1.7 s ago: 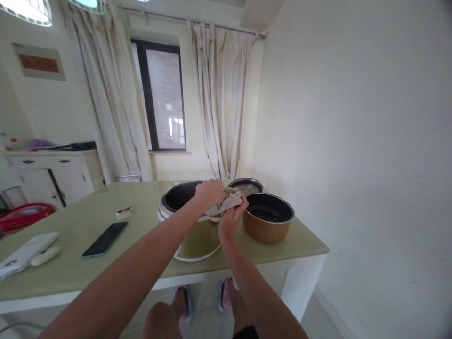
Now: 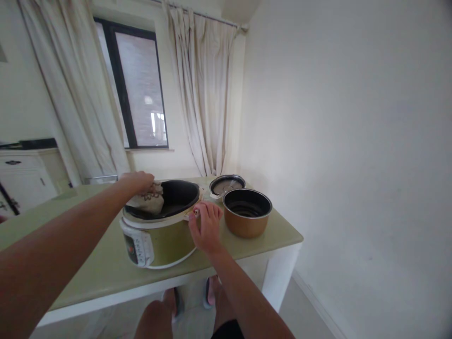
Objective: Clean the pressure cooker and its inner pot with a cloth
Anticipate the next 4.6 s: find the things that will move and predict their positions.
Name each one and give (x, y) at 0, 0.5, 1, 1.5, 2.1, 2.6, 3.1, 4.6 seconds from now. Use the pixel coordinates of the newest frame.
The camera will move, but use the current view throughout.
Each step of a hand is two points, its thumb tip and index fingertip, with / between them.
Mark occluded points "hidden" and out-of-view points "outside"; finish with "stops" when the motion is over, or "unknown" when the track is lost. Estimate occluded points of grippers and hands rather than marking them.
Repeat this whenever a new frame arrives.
white patterned cloth: (148, 200) (141, 198) (143, 202) (177, 206) (162, 208) (168, 205) (170, 204) (192, 178)
left hand: (158, 193)/(150, 186) (150, 193)/(139, 184) (152, 194)/(146, 197) (190, 205)/(186, 196) (169, 205)/(171, 198) (172, 217)/(174, 194) (175, 207)/(172, 192) (188, 179)/(187, 173)
right hand: (192, 214)/(193, 211) (195, 201)/(195, 211) (193, 196)/(194, 211) (196, 198)/(188, 203) (190, 200)/(193, 212) (193, 201)/(192, 211) (193, 202)/(190, 211) (194, 208)/(190, 213)

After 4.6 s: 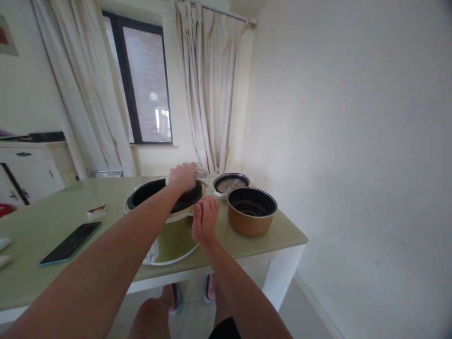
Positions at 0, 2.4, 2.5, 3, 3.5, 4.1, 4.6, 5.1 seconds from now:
white patterned cloth: (197, 174) (166, 204) (169, 204) (175, 188) (173, 192) (170, 196) (166, 203) (175, 205)
left hand: (193, 175)/(192, 169) (185, 204)/(177, 208) (189, 204)/(184, 207) (181, 183)/(182, 179) unknown
right hand: (200, 205)/(196, 210) (197, 207)/(195, 211) (196, 207)/(195, 211) (198, 208)/(196, 212) (198, 208)/(195, 211) (198, 212)/(195, 213) (193, 210)/(195, 212) (185, 208)/(189, 205)

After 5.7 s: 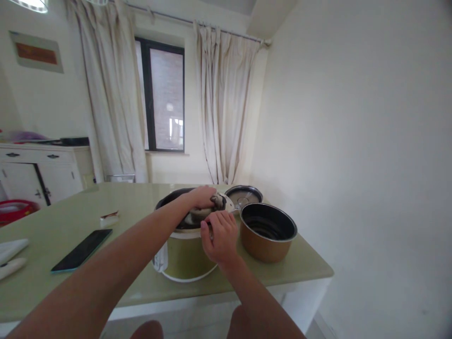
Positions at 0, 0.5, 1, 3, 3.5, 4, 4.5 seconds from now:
white patterned cloth: (206, 208) (186, 216) hidden (195, 219) (183, 198) (188, 230) (175, 225)
green and white pressure cooker: (188, 240) (191, 241) (194, 240) (197, 242) (192, 240) (190, 244) (182, 245)
left hand: (211, 204)/(213, 200) (177, 218)/(187, 214) unknown

